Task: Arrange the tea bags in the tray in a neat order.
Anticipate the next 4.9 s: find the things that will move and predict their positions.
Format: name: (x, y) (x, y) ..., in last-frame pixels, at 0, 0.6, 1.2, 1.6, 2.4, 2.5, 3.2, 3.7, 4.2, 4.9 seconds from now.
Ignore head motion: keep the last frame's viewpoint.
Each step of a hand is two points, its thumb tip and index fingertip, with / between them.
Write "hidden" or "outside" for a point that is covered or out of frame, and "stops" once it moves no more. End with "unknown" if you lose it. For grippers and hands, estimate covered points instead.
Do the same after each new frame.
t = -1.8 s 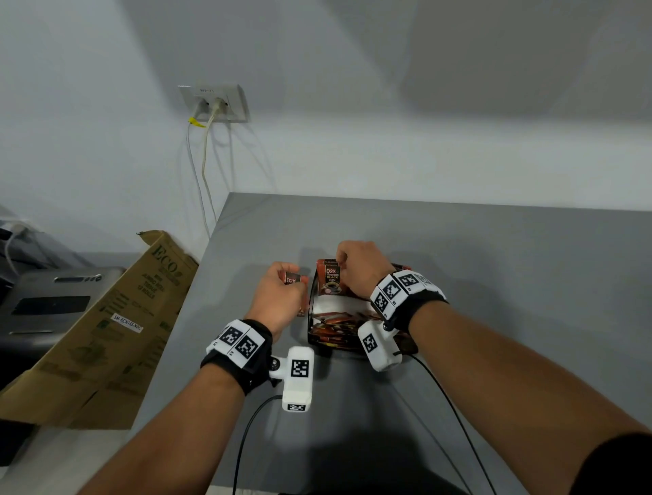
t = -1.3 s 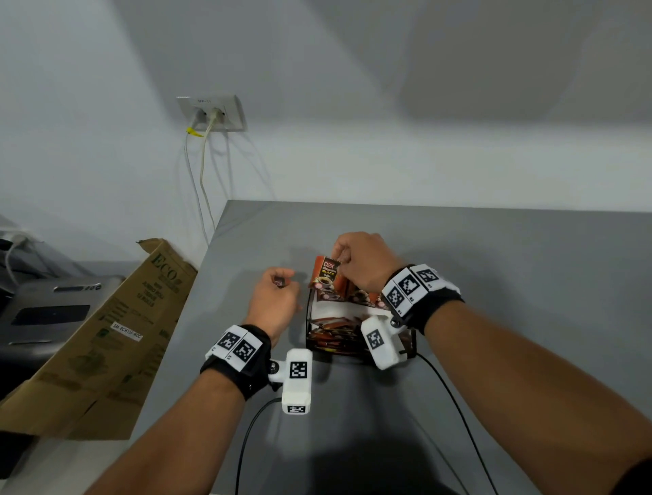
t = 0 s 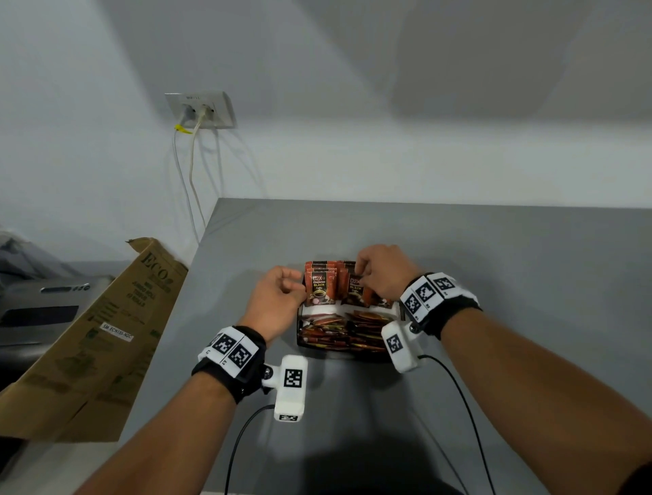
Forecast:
bunch of orange sachets: (344, 324) (344, 324) (360, 318) (378, 285) (362, 303) (356, 294) (367, 304) (364, 288) (367, 283) (358, 298)
left hand: (302, 289)/(303, 278) (317, 308)/(317, 291) (337, 325)/(342, 302) (365, 300)/(347, 277) (351, 281)/(355, 266) (349, 276)/(344, 253) (351, 293)/(348, 268) (335, 277)/(336, 257) (339, 282)/(337, 261) (335, 275)/(326, 253)
right hand: (364, 278)/(358, 277) (367, 296)/(367, 292) (369, 312)/(362, 305) (376, 289)/(375, 282) (334, 316)/(329, 254) (339, 294)/(349, 250) (365, 272)/(355, 264) (363, 267)/(368, 263) (370, 255)/(370, 251) (359, 286)/(361, 274)

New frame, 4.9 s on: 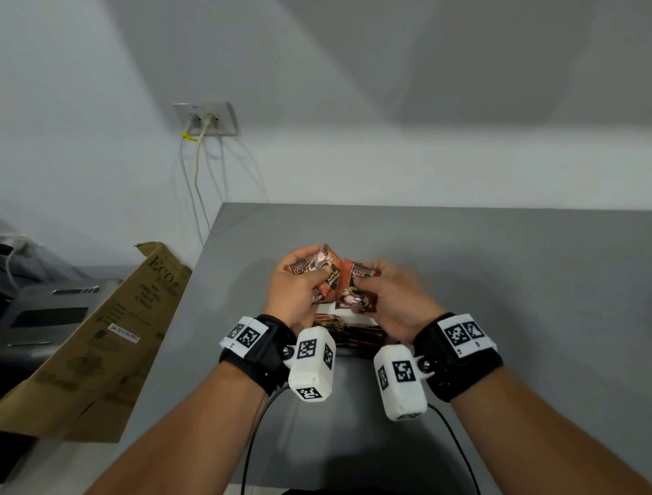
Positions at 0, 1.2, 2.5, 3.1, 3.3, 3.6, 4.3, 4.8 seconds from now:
bunch of orange sachets: (336, 279) (332, 285) (308, 283) (303, 289) (303, 289) (324, 293) (305, 288) (321, 290)
orange and black sachet: hidden hidden (372, 261) (378, 288) (378, 289) (380, 292) hidden hidden
left hand: (330, 273)/(322, 251) (338, 276)/(353, 272) (321, 268)/(314, 253) (321, 291)/(318, 275) (323, 294)/(319, 276) (339, 306)/(333, 273) (320, 295)/(318, 273) (335, 303)/(326, 273)
right hand: (353, 283)/(355, 272) (333, 280)/(334, 250) (392, 253)/(384, 253) (391, 281)/(385, 282) (390, 279)/(385, 280) (377, 270)/(380, 266) (386, 287)/(378, 284) (368, 271)/(369, 266)

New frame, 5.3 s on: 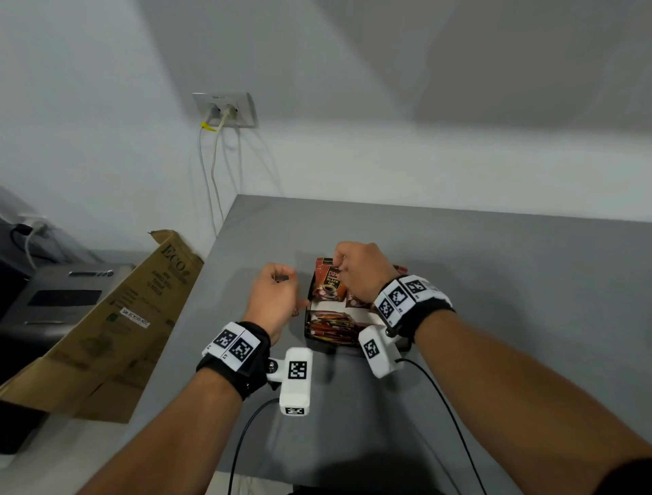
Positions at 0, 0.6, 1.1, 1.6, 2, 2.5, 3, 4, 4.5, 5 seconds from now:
bunch of orange sachets: (282, 280) (291, 289) (360, 282) (357, 289) (358, 288) (358, 288) (358, 288) hidden hidden hidden
bunch of orange sachets: hidden hidden (346, 324) (346, 324) (352, 317) (358, 316) (355, 322) (379, 287) (356, 297) (351, 316)
left hand: (293, 285)/(296, 273) (299, 290)/(295, 277) (320, 281)/(317, 268) (313, 296)/(312, 287) (318, 309)/(316, 295) (335, 322)/(344, 298) (334, 331)/(342, 304) (367, 302)/(357, 284) (359, 291)/(376, 281) (366, 316)/(372, 302)
right hand: (350, 269)/(338, 271) (344, 274)/(327, 273) (376, 268)/(368, 265) (373, 283)/(366, 283) (361, 288)/(364, 286) (380, 319)/(375, 301) (367, 330)/(369, 320) (400, 279)/(396, 272) (341, 326)/(347, 248) (343, 341)/(328, 286)

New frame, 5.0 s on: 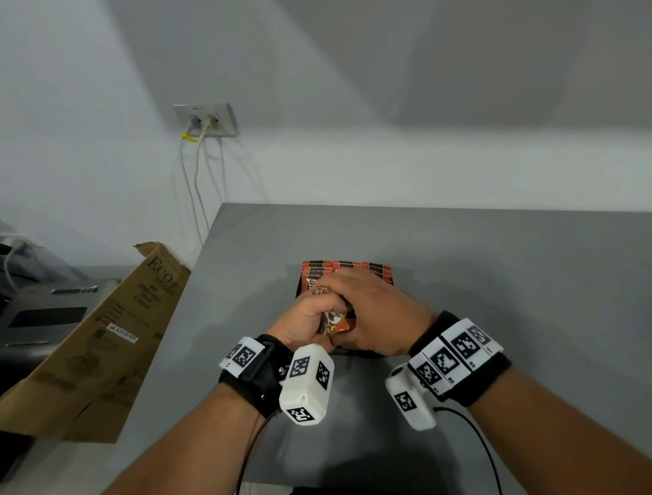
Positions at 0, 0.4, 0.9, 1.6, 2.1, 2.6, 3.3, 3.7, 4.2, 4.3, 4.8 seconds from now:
bunch of orange sachets: (334, 314) (344, 288) (338, 292) (340, 289) (339, 291) (340, 291) (338, 282) (339, 281) (337, 284) (341, 281) (335, 289)
left hand: (349, 313)/(355, 299) (350, 285)/(344, 275) (345, 294)/(349, 278) (353, 296)/(353, 277) (349, 293)/(347, 277) (341, 293)/(340, 277) (336, 280)/(340, 268) (340, 288)/(338, 265) (340, 283)/(330, 269) (330, 264)/(330, 260) (340, 272)/(354, 271)
right hand: (328, 340)/(312, 286) (346, 291)/(339, 264) (348, 272)/(345, 254) (350, 286)/(341, 277) (355, 284)/(344, 275) (357, 280)/(343, 274) (356, 276)/(343, 272) (360, 275)/(345, 271) (358, 277)/(343, 275) (361, 271)/(346, 269) (331, 285)/(336, 244)

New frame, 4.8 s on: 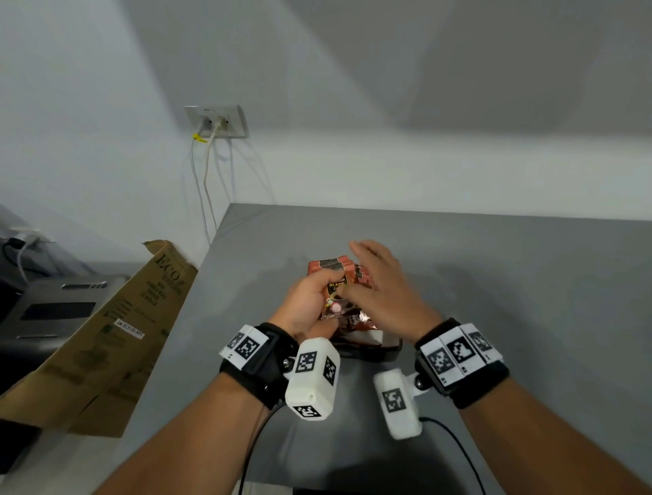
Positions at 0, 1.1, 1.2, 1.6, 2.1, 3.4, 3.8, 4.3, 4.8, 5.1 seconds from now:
bunch of orange sachets: (341, 291) (310, 293) (308, 294) (307, 293) (308, 293) (317, 291) (320, 291) (285, 281) (273, 288) (291, 292)
orange and black sachet: hidden hidden hidden hidden hidden hidden hidden (331, 282) (316, 291) (320, 290)
left hand: (347, 274)/(361, 274) (315, 302)/(316, 275) (315, 305)/(316, 279) (320, 308)/(320, 280) (318, 310)/(320, 282) (330, 300)/(326, 281) (332, 308)/(332, 279) (302, 285)/(293, 267) (286, 299)/(283, 278) (301, 300)/(301, 280)
right hand: (337, 287)/(343, 246) (354, 331)/(361, 298) (354, 331)/(359, 297) (365, 328)/(357, 295) (368, 319)/(362, 310) (391, 298)/(383, 291) (382, 290)/(383, 276) (340, 271)/(334, 268) (333, 281)/(316, 274) (356, 310)/(351, 316)

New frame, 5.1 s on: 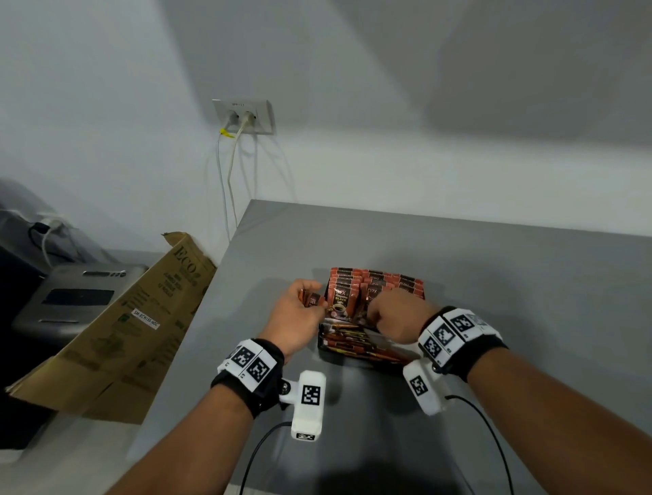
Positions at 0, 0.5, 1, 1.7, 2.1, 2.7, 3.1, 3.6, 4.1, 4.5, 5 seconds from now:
bunch of orange sachets: (313, 299) (331, 307) (344, 290) (340, 296) (350, 295) (323, 301) (334, 299) (306, 300) (318, 303) (366, 300) (367, 302)
left hand: (323, 308)/(324, 287) (343, 316)/(346, 300) (365, 311)/(356, 283) (357, 314)/(351, 283) (368, 310)/(356, 283) (332, 312)/(329, 290) (358, 319)/(343, 285) (319, 302)/(310, 296) (318, 313)/(318, 298) (328, 314)/(331, 299) (331, 333)/(338, 312)
right hand: (379, 321)/(373, 327) (370, 328)/(373, 329) (360, 291)/(352, 280) (411, 314)/(407, 309) (375, 296)/(370, 292) (385, 301)/(373, 297) (354, 298)/(347, 295) (360, 291)/(347, 293) (351, 283)/(344, 283) (380, 290)/(373, 288) (373, 303)/(369, 297)

